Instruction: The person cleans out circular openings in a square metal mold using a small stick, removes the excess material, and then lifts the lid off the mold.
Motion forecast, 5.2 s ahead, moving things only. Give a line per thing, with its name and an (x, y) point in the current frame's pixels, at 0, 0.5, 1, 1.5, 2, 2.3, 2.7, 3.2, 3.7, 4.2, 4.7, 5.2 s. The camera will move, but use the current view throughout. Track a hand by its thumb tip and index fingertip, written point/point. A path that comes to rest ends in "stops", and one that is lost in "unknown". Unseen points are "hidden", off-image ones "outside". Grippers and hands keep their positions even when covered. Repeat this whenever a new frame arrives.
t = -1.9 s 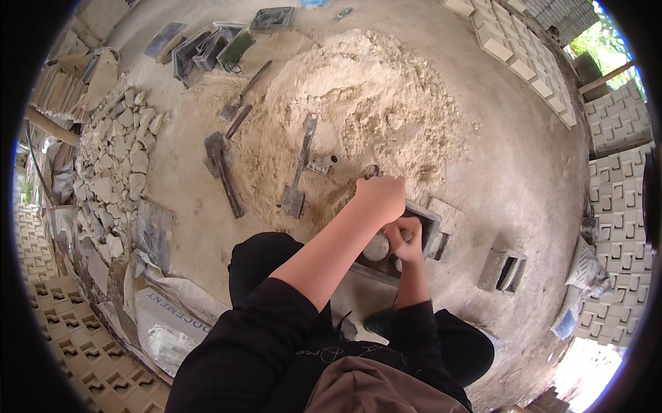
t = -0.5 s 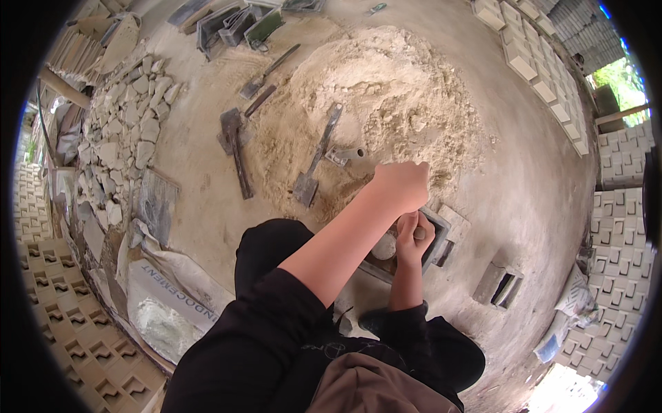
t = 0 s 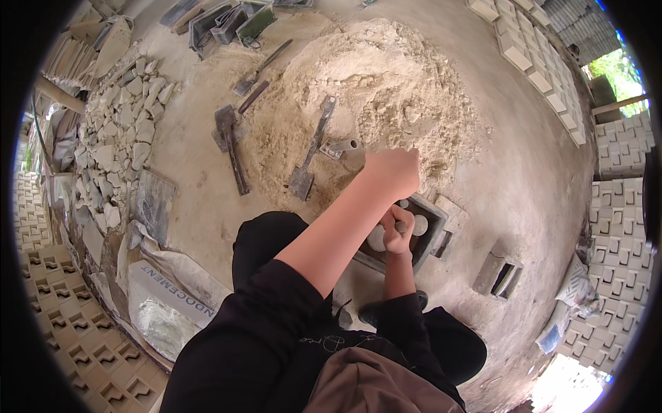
small tamping tool with wooden handle: (400, 226) (402, 232) (392, 218) (410, 215) hidden hidden hidden (380, 233) (369, 247) hidden hidden hidden
left hand: (406, 174)/(406, 167) (407, 177)/(408, 170) (406, 176)/(407, 168) (411, 179)/(410, 171) (414, 175)/(410, 167) (416, 173)/(411, 166) (412, 173)/(409, 163) (411, 174)/(408, 163) (413, 172)/(409, 161) (416, 175)/(416, 167) stops
right hand: (384, 210)/(390, 224) (380, 228)/(385, 233) (401, 212)/(400, 229) (423, 202)/(416, 219) (423, 179)/(413, 192) (419, 174)/(411, 188) (396, 200)/(388, 220) (394, 227)/(389, 249) (380, 243)/(377, 260) (368, 243)/(373, 255) (396, 220)/(393, 238) (411, 198)/(401, 219)

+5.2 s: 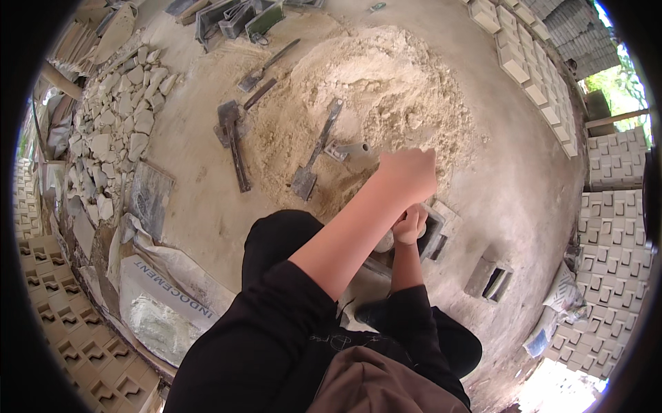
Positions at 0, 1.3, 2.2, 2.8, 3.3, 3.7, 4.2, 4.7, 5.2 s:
small tamping tool with wooden handle: hidden hidden (385, 241) (403, 216) (400, 212) (398, 208) (396, 221) (409, 228) (416, 223)
left hand: (424, 181)/(425, 173) (424, 178)/(425, 171) (422, 177)/(421, 170) (425, 174)/(420, 169) (426, 173)/(420, 162) (427, 171)/(424, 158) (429, 173)/(426, 161) stops
right hand: (415, 200)/(405, 220) (388, 213)/(386, 223) (385, 234)/(386, 242) (408, 201)/(402, 222) (427, 183)/(419, 201) (405, 192)/(400, 209) (407, 210)/(398, 227) (436, 220)/(416, 232) (440, 216)/(424, 230)

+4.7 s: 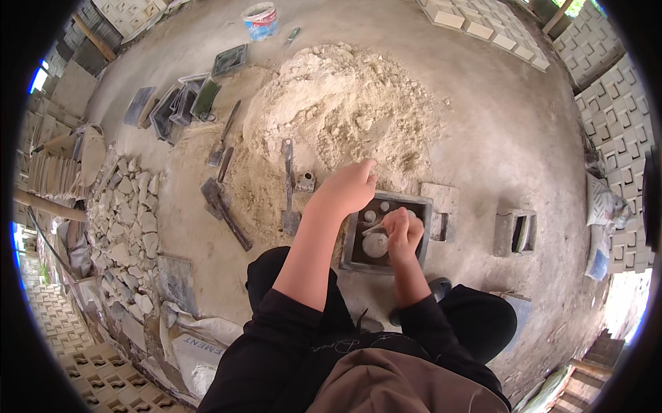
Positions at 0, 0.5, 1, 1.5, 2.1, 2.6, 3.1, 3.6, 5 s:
small tamping tool with wooden handle: (381, 227) (390, 220) (403, 234) (396, 212) (414, 203) (412, 205) (408, 198) (396, 195) (424, 202)
left hand: (372, 175)/(368, 163) (366, 175)/(363, 165) (376, 176)/(371, 164) (376, 178)/(368, 171) (373, 188)/(368, 184) (348, 224)/(337, 227) (346, 241)/(345, 251) stops
right hand: (403, 209)/(390, 229) (410, 203)/(402, 222) (406, 218)/(405, 235) (402, 197)/(404, 215) (430, 185)/(429, 202) (417, 202)/(413, 211) (415, 191)/(411, 199) (400, 191)/(398, 201) (438, 190)/(432, 206)

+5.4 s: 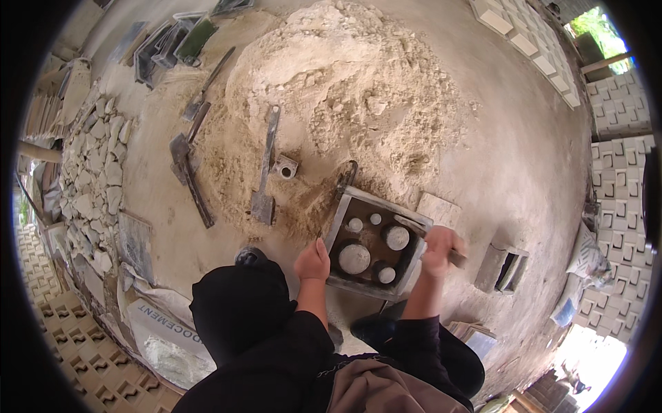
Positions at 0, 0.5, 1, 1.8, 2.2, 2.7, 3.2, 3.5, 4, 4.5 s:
small tamping tool with wooden handle: (427, 236) (429, 234) (416, 238) (425, 229) (417, 225) (415, 228) (408, 228) (405, 229) (416, 235) (436, 232)
right hand: (442, 229)/(431, 244) (437, 231)/(430, 238) (421, 239)/(422, 245) (429, 218)/(425, 233) (421, 214)/(419, 227) (413, 221)/(414, 231) (413, 223)/(409, 231) (404, 228)/(403, 234) (420, 233)/(416, 239) (441, 227)/(437, 234)

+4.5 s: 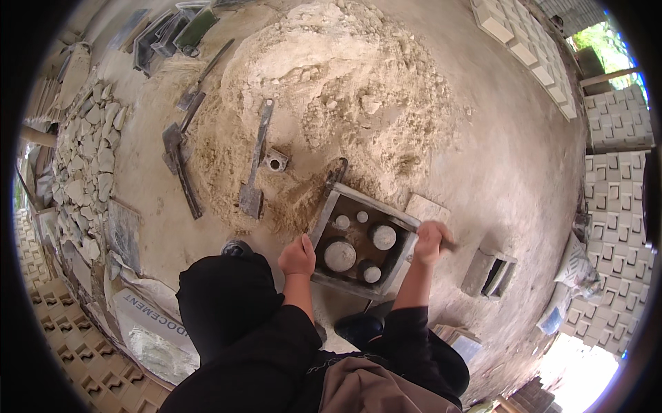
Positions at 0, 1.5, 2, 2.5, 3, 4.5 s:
small tamping tool with wooden handle: (424, 233) (372, 218) (358, 227) (371, 213) (361, 213) (401, 224)
right hand: (429, 228)/(424, 236) (364, 215)/(368, 221) (352, 225)/(359, 229) (369, 207)/(368, 216) (361, 199)/(363, 211) (401, 210)/(403, 228)

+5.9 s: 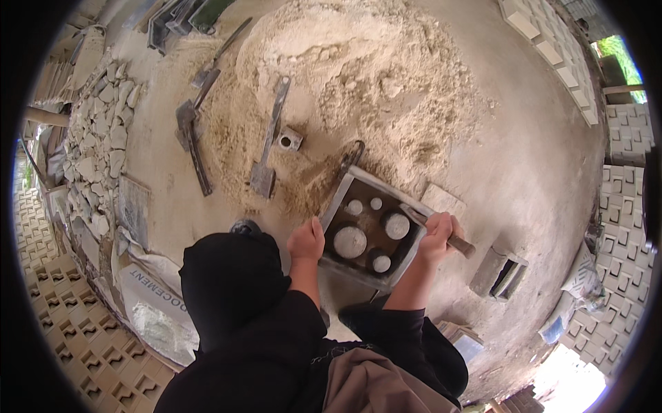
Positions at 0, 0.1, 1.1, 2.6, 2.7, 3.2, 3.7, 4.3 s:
small tamping tool with wooden handle: (432, 227) (433, 226) (401, 220) (393, 203) (393, 204) (387, 197) (379, 203) (381, 185)
right hand: (441, 214)/(432, 229) (447, 215)/(437, 232) (396, 208)/(397, 228) (408, 184)/(403, 208) (400, 183)/(391, 205) (399, 169)/(390, 196) (374, 184)/(376, 207) (371, 169)/(385, 191)

